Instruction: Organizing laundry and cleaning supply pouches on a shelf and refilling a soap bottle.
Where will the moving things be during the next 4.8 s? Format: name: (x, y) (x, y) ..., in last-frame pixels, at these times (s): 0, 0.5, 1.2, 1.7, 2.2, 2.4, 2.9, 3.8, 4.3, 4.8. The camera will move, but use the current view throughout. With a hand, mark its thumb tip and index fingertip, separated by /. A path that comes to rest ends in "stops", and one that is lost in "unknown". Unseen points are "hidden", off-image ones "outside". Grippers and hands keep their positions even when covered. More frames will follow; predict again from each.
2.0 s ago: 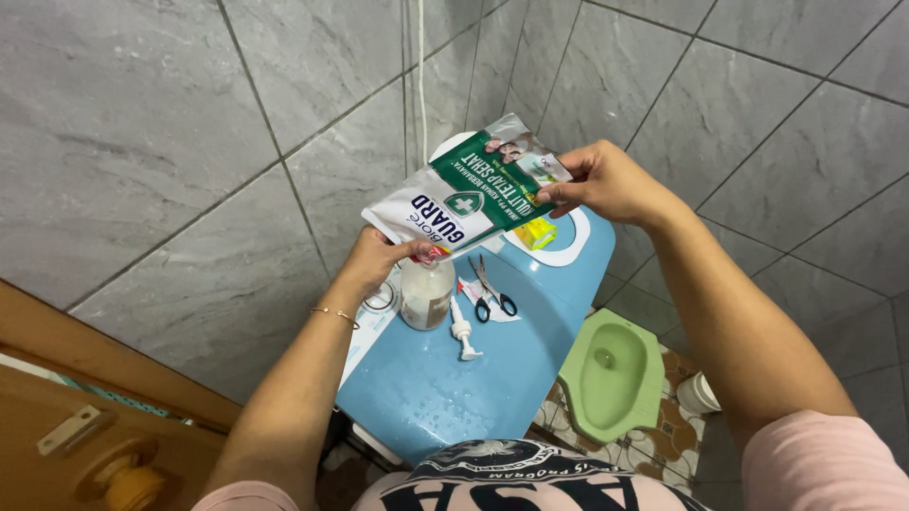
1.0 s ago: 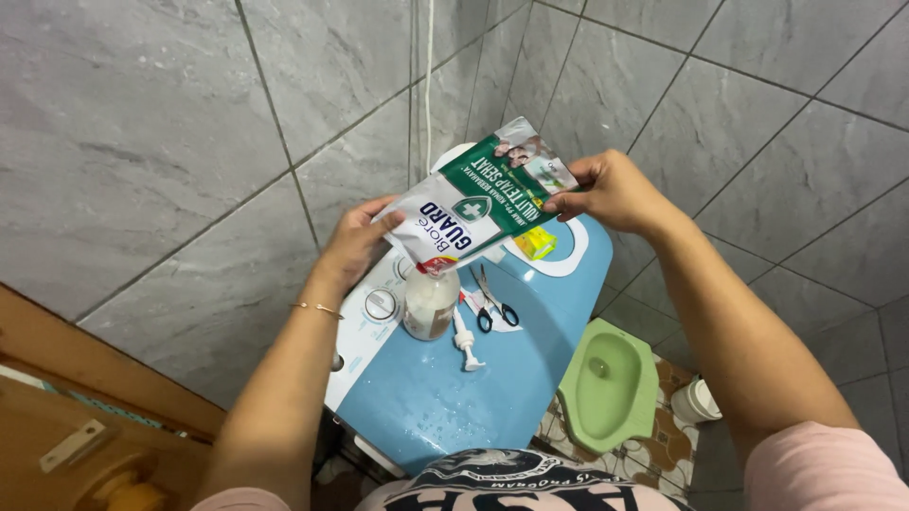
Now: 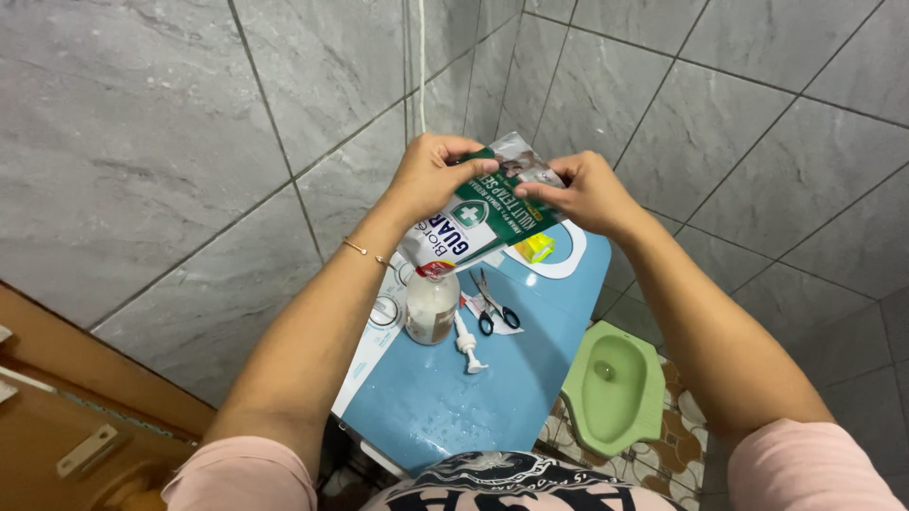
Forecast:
left hand: (492, 168)/(495, 163) (482, 161)/(490, 156) (478, 156)/(484, 154) (475, 184)/(478, 169) (461, 207)/(460, 204) (443, 226)/(437, 213) (439, 223)/(437, 215) (420, 235)/(424, 212) (406, 241)/(415, 237) (413, 237)/(420, 238)
right hand: (521, 194)/(529, 198) (534, 213)/(536, 204) (514, 214)/(511, 194) (505, 220)/(505, 192) (499, 227)/(498, 216) (499, 228)/(497, 215) (490, 233)/(489, 217) (485, 236)/(486, 221) (471, 243)/(473, 224) (474, 243)/(475, 226)

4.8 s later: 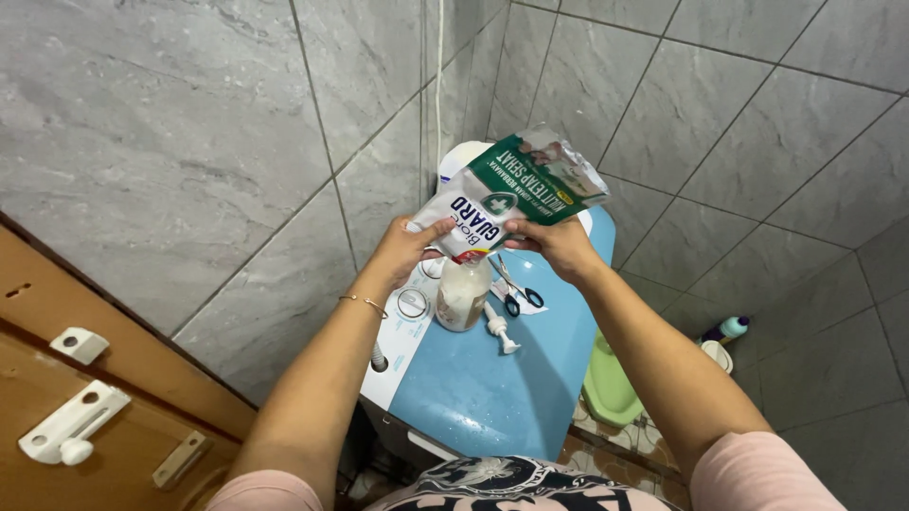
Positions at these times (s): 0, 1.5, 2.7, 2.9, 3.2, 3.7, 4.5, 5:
left hand: (451, 223)/(454, 224) (455, 214)/(458, 214) (464, 235)/(463, 222) (466, 248)/(467, 227) (465, 244)/(465, 228) (465, 241)/(461, 219) (463, 221)/(462, 204) (472, 232)/(467, 214)

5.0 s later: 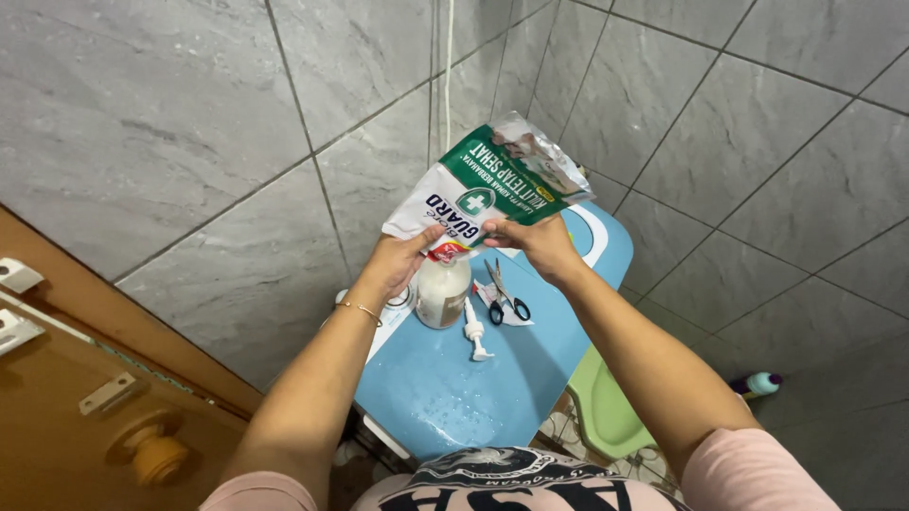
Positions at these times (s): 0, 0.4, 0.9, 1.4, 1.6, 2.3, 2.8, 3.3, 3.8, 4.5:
left hand: (440, 229)/(443, 210) (439, 228)/(442, 209) (444, 245)/(446, 225) (445, 242)/(444, 226) (445, 243)/(444, 227) (443, 243)/(443, 227) (440, 241)/(444, 234) (447, 249)/(448, 238) (447, 247)/(445, 227) (446, 252)/(442, 228)
right hand: (491, 224)/(490, 208) (491, 222)/(491, 204) (491, 222)/(490, 206) (493, 222)/(492, 208) (492, 222)/(493, 208) (481, 230)/(480, 214) (471, 239)/(471, 221) stops

